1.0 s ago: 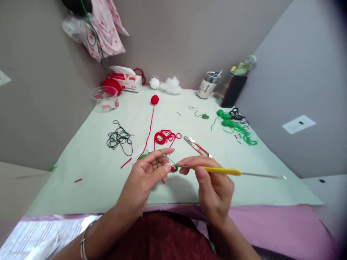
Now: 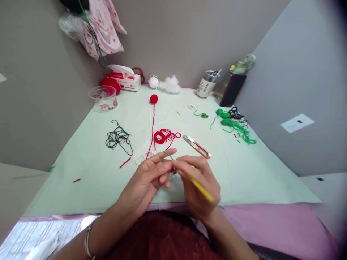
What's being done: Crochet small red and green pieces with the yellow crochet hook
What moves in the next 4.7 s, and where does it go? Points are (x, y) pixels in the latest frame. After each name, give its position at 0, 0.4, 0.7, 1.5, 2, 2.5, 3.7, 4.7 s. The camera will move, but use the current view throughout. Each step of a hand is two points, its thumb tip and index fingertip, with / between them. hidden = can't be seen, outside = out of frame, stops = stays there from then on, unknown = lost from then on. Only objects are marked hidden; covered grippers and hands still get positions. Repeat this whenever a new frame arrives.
yellow crochet hook: (202, 189) (212, 164) (216, 165) (205, 184) (212, 162) (206, 201) (221, 168) (214, 185)
small red and green crochet piece: (173, 170) (176, 166) (174, 167) (174, 167) (175, 166) (170, 165) (167, 162) (171, 166)
small green yarn bundle: (154, 176) (158, 183) (157, 185) (158, 182) hidden hidden hidden hidden
right hand: (183, 169)/(173, 165) (189, 160)/(181, 159) (194, 163)/(182, 163) (180, 168)/(170, 163) (189, 159)/(180, 159) (180, 176)/(169, 170) (190, 163)/(181, 160) (186, 173)/(175, 168)

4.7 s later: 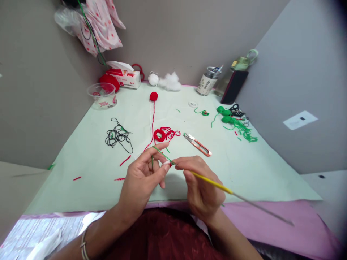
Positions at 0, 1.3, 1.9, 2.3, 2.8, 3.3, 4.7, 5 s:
yellow crochet hook: (214, 183) (208, 155) (215, 179) (192, 193) (211, 158) (193, 195) (190, 199) (210, 159)
small red and green crochet piece: (170, 164) (173, 165) (168, 162) (170, 167) (174, 166) (168, 170) (168, 172) (169, 165)
left hand: (173, 164)/(169, 146) (174, 163)/(174, 151) (173, 159)/(174, 147) (177, 163)/(174, 146) (176, 164)/(176, 151) (172, 161)/(171, 146) (173, 164)/(169, 145) (172, 161)/(173, 146)
right hand: (185, 171)/(174, 167) (191, 155)/(181, 156) (185, 167)/(174, 162) (178, 167)/(167, 163) (190, 157)/(180, 157) (177, 172)/(168, 167) (175, 174)/(164, 168) (191, 159)/(180, 160)

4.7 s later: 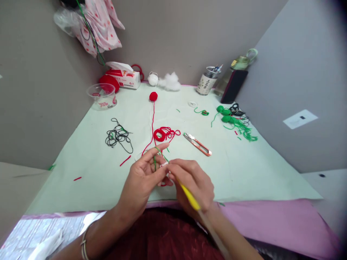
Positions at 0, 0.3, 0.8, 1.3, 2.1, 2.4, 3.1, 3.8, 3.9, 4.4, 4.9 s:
yellow crochet hook: (191, 198) (211, 158) (214, 157) (214, 161) (209, 155) (216, 173) (205, 182) (209, 153) (210, 153) (218, 186) (217, 166)
small red and green crochet piece: (168, 172) (169, 164) (171, 166) (170, 165) (172, 166) (169, 165) (174, 167) (171, 165) (172, 165) (168, 165) (168, 162)
small green yarn bundle: hidden hidden hidden hidden (157, 183) (154, 184) (155, 183) (156, 181) (156, 181) (159, 178) (163, 175)
right hand: (175, 174)/(165, 167) (192, 158)/(181, 159) (194, 158)/(181, 159) (192, 159)/(180, 159) (191, 155)/(181, 157) (189, 166)/(176, 162) (180, 167)/(171, 161) (195, 154)/(182, 157) (197, 154)/(184, 157) (188, 175)/(173, 171) (193, 161)/(181, 160)

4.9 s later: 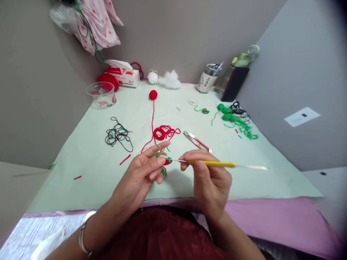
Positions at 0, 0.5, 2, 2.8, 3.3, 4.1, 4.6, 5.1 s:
yellow crochet hook: (217, 164) (217, 165) (197, 182) (211, 160) (215, 168) (214, 166) (214, 172) (213, 178)
small green yarn bundle: (162, 173) (161, 177) (157, 182) (160, 179) stops
left hand: (172, 158)/(172, 144) (170, 156)/(172, 147) (175, 162)/(173, 147) (176, 161)/(175, 144) (172, 158)/(171, 155) (172, 158)/(172, 152) (173, 156)/(168, 157) (171, 157)/(166, 160)
right hand: (193, 160)/(180, 158) (187, 160)/(178, 157) (178, 165)/(168, 160) (190, 158)/(178, 157) (189, 161)/(178, 161) (191, 160)/(182, 158) (190, 164)/(180, 162) (187, 166)/(176, 162)

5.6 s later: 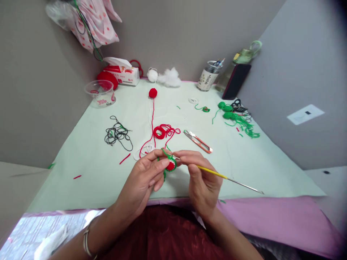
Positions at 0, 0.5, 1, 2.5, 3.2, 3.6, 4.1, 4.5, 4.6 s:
yellow crochet hook: (213, 173) (216, 174) (216, 177) (222, 174) (214, 163) (223, 166) (210, 152) (220, 166) (221, 169)
left hand: (174, 158)/(173, 156) (175, 157)/(170, 160) (173, 155)/(165, 159) (174, 166)/(166, 138) (177, 166)/(171, 141) (173, 157)/(175, 145) (174, 158)/(174, 145) stops
right hand: (189, 163)/(178, 160) (191, 166)/(179, 163) (192, 166)/(181, 164) (194, 166)/(181, 165) (188, 158)/(177, 157) (192, 160)/(182, 156) (194, 152)/(183, 154) (195, 161)/(183, 158) (193, 164)/(180, 160)

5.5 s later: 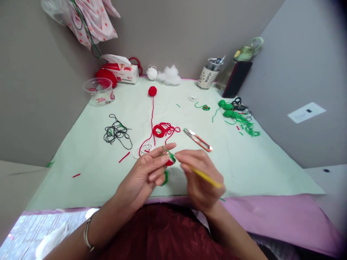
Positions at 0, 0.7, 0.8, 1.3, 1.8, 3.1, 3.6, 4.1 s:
yellow crochet hook: (208, 179) (216, 156) (218, 169) (213, 159) (218, 157) (221, 180) (221, 171) (196, 199)
left hand: (174, 156)/(175, 146) (171, 157)/(171, 144) (172, 159)/(171, 144) (173, 158)/(174, 143) (171, 155)/(172, 145) (171, 159)/(166, 141) (172, 158)/(167, 141) (174, 158)/(170, 140)
right hand: (184, 163)/(174, 158) (195, 155)/(182, 155) (191, 162)/(178, 159) (193, 155)/(181, 156) (195, 154)/(184, 154) (192, 169)/(181, 164) (192, 165)/(181, 161) (176, 172)/(168, 164)

